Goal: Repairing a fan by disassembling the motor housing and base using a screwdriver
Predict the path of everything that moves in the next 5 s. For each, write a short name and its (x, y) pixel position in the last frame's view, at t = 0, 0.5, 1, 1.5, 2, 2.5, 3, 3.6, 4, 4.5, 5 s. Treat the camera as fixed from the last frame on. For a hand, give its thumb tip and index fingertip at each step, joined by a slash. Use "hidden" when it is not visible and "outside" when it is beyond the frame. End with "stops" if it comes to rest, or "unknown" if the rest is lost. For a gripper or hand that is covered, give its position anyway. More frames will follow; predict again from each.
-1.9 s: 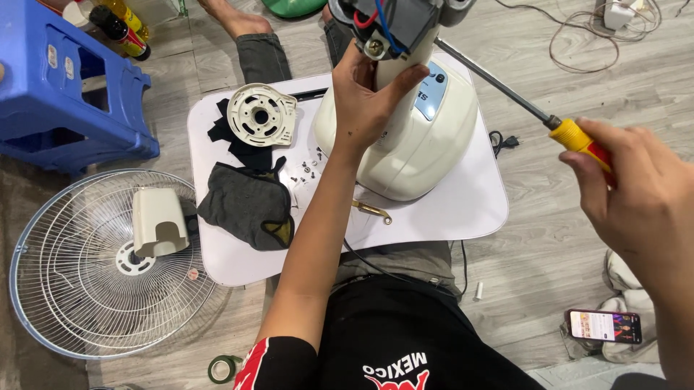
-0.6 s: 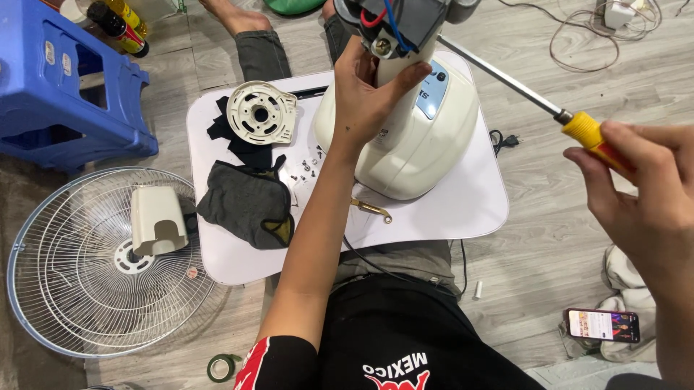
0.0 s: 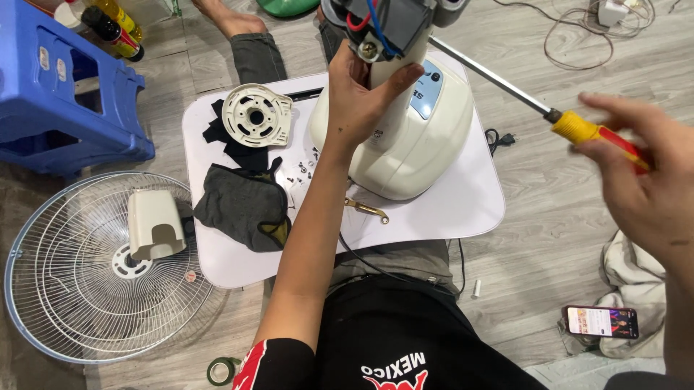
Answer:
long screwdriver with yellow and red handle: (548, 113) (545, 114) (543, 114) (543, 114) (543, 114) (551, 110) (554, 113) (546, 117) (543, 122) (536, 123) (543, 125)
left hand: (420, 77)/(396, 40) (420, 76)/(395, 34) (418, 78)/(395, 37) (418, 79)/(391, 37) (422, 78)/(395, 35) (424, 77)/(393, 27) (423, 80)/(397, 34) (419, 81)/(394, 42) (419, 84)/(391, 40) (416, 79)/(390, 39) (416, 82)/(399, 55)
right hand: (586, 137)/(593, 90) (543, 166)/(606, 96) (547, 159)/(599, 102) (581, 137)/(587, 118) (578, 138)/(584, 112) (592, 138)/(592, 109) (567, 150)/(591, 94) (570, 141)/(572, 98) (569, 139)/(534, 129) (552, 142)/(551, 103) (562, 136)/(577, 93)

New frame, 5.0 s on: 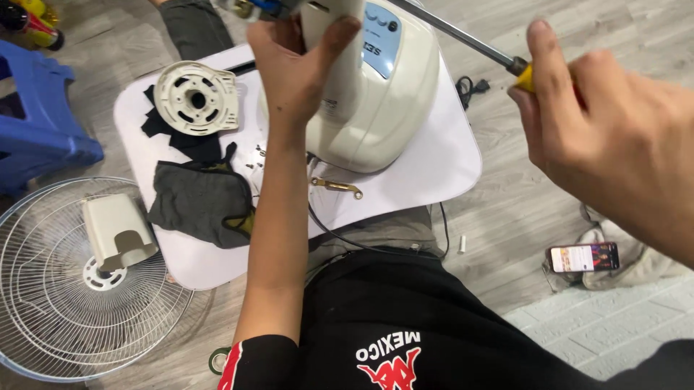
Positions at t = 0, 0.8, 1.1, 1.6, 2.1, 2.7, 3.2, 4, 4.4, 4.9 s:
long screwdriver with yellow and red handle: (510, 63) (468, 100) (402, 192) (296, 219) (294, 221) (287, 228) (278, 233) stops
smartphone in red case: (582, 258) (582, 258) (582, 258) (582, 258) (566, 266) (603, 167) (590, 132) (584, 135) (595, 135) (624, 161)
white Senko fan body with motor head: (345, 67) (322, 71) (316, 69) stops
left hand: (355, 30)/outside (325, 29)/outside (412, 204)/(412, 168) (301, 220)/(313, 236) (296, 214)/(307, 229) (288, 220)/(303, 235) (278, 220)/(291, 234) stops
right hand: (531, 73)/(544, 17) (486, 131)/(481, 105) (400, 218)/(400, 184) (612, 269)/(602, 274) (540, 270)/(568, 273) (565, 188)/(584, 156) (530, 198)/(552, 113) (520, 187)/(545, 116) (538, 185)/(558, 116) (617, 182)/(593, 141)

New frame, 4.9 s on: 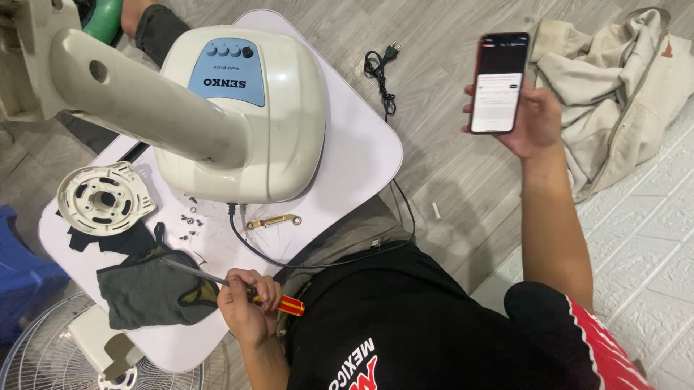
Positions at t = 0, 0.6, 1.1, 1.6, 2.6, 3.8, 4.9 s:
long screwdriver with yellow and red handle: (236, 286) (237, 281) (239, 281) (237, 282) (200, 233) (276, 100) (256, 73)
smartphone in red case: (499, 83) (576, 148) (550, 161) (548, 163) (514, 180) stops
white Senko fan body with motor head: (193, 121) (193, 121) (193, 121) (193, 121) (193, 121) (194, 116) (196, 108)
left hand: (231, 274)/(251, 281) (234, 269)/(253, 276) (233, 271)/(252, 277) (232, 270)/(251, 277) (198, 228)/(229, 227) (103, 103)/(63, 81) (120, 97)/(62, 84)
right hand: (526, 94)/(490, 62) (605, 145)/(582, 132) (581, 168)/(571, 156) (580, 167)/(569, 158) (339, 180)/(312, 120) (326, 84)/(292, 86) (300, 83)/(234, 50)

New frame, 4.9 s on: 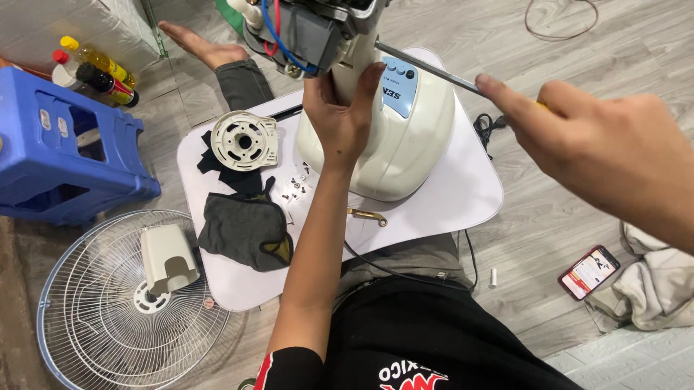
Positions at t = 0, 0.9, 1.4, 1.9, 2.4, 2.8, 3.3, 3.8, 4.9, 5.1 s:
long screwdriver with yellow and red handle: (490, 94) (493, 97) (492, 98) (490, 99) (498, 92) (494, 98) (481, 104) (483, 109) (483, 101) (481, 101)
right hand: (517, 114)/(488, 74) (519, 131)/(483, 96) (537, 111)/(490, 79) (511, 128)/(475, 75) (515, 117)/(480, 92) (530, 113)/(491, 68) (501, 124)/(458, 99) (524, 126)/(484, 79) (505, 124)/(468, 94) (491, 147)/(493, 83)

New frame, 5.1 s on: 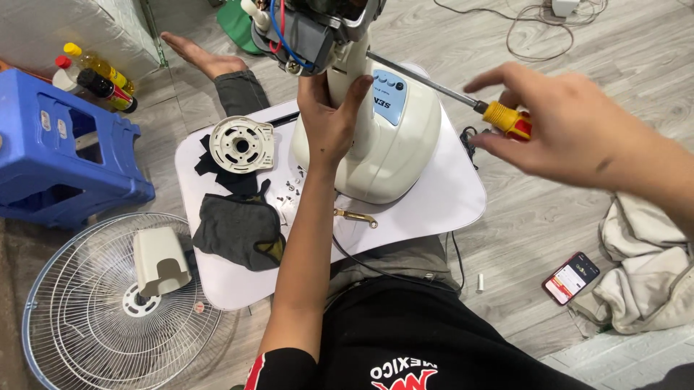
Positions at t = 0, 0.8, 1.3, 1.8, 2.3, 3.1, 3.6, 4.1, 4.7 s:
long screwdriver with yellow and red handle: (466, 101) (483, 105) (480, 106) (455, 100) (404, 109) (399, 107) stops
left hand: (371, 81)/(340, 49) (374, 82)/(344, 52) (376, 82)/(348, 55) (330, 70)/(320, 49) (328, 80)/(320, 77) (352, 59)/(372, 12) (355, 52)/(371, 10) (352, 41)/(371, 18) (336, 76)/(374, 53)
right hand: (476, 143)/(477, 84) (486, 117)/(484, 89) (488, 111)/(447, 109) (455, 118)/(449, 123) (371, 141)/(379, 108) (363, 141)/(375, 109) stops

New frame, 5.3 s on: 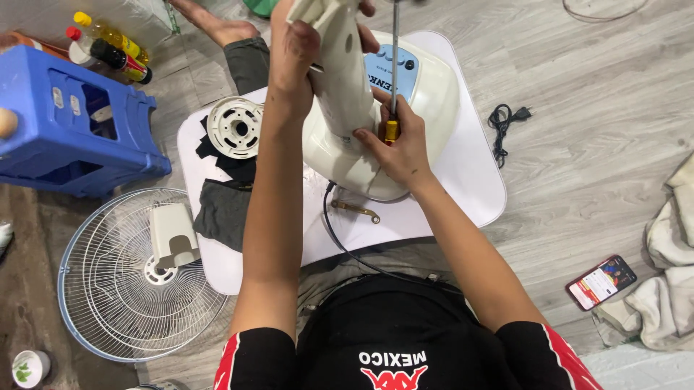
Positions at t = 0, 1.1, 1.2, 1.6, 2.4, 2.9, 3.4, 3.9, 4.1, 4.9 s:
long screwdriver with yellow and red handle: (394, 92) (435, 107) (434, 106) (436, 104) (511, 94) (522, 81) (512, 87) (502, 92) (485, 101) (482, 105)
white Senko fan body with motor head: (351, 90) (350, 92) (352, 92) (353, 92) (328, 110) (317, 113) (303, 118) (305, 112) (313, 108) (328, 105)
left hand: (303, 38)/outside (309, 38)/(308, 9) (308, 39)/(308, 10) (307, 43)/(306, 12) (322, 36)/(339, 20) (326, 36)/(341, 13) (299, 50)/(325, 58) (300, 43)/(331, 37) (307, 34)/(326, 24) (321, 36)/(306, 19)
right hand: (353, 135)/(367, 93) (457, 132)/(430, 82) (457, 131)/(428, 84) (454, 126)/(428, 80) (551, 111)/(533, 67) (540, 107)/(532, 68) unknown

